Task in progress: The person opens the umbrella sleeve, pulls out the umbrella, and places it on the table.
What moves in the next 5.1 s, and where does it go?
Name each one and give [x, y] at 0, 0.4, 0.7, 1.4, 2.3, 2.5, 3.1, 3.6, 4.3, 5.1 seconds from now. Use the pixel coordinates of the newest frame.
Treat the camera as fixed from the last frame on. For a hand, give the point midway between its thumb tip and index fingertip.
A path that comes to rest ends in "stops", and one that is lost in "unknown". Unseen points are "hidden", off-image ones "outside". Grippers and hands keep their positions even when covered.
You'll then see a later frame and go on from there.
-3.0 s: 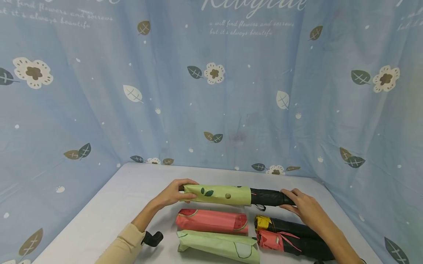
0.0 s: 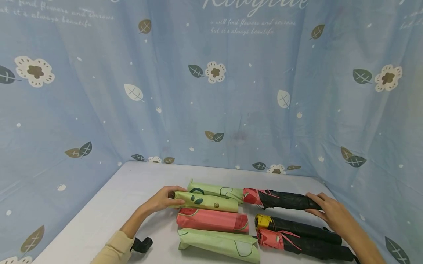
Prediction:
black folded umbrella with red tip: [282, 200] [285, 206] [290, 209] [292, 212] [291, 215] [291, 216] [279, 211] stops
left hand: [184, 200] [186, 203] [188, 203] [191, 202] [189, 196] [188, 196] [184, 195] [185, 184] [195, 183] [196, 191]
right hand: [307, 206] [311, 210] [313, 212] [316, 217] [322, 226] [323, 226] [323, 225] [311, 203] [258, 191] [246, 199]

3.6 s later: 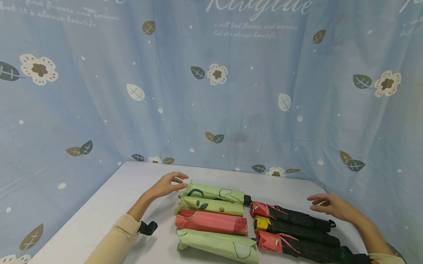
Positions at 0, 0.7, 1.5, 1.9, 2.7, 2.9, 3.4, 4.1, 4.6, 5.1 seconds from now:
light green umbrella sleeve with outline print: [216, 193] [216, 193] [216, 193] [216, 194] [216, 185] [216, 182] [219, 177] stops
black folded umbrella with yellow tip: [247, 200] [247, 200] [247, 200] [248, 198] [248, 187] [249, 185] [254, 180] stops
left hand: [185, 184] [195, 184] [196, 192] [197, 193] [195, 184] [196, 183] [201, 180] [197, 177] stops
right hand: [310, 206] [258, 193] [246, 200] [244, 201] [242, 190] [243, 189] [248, 183] stops

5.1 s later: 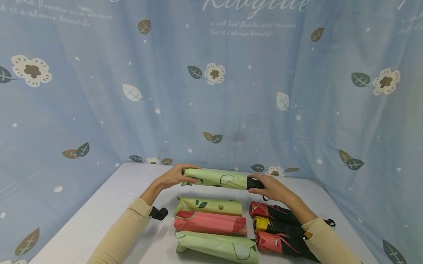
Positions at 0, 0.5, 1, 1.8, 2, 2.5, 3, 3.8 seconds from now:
light green umbrella sleeve with outline print: [215, 178] [214, 180] [217, 183] [214, 185] [213, 185] [210, 187] [209, 187] hidden
black folded umbrella with yellow tip: [253, 183] [252, 185] [255, 187] [255, 187] [255, 187] [260, 189] [267, 190] hidden
left hand: [197, 177] [196, 179] [195, 179] [192, 184] [191, 184] [189, 186] [187, 186] unknown
right hand: [249, 185] [253, 186] [256, 187] [266, 189] [268, 189] [276, 192] [285, 193] unknown

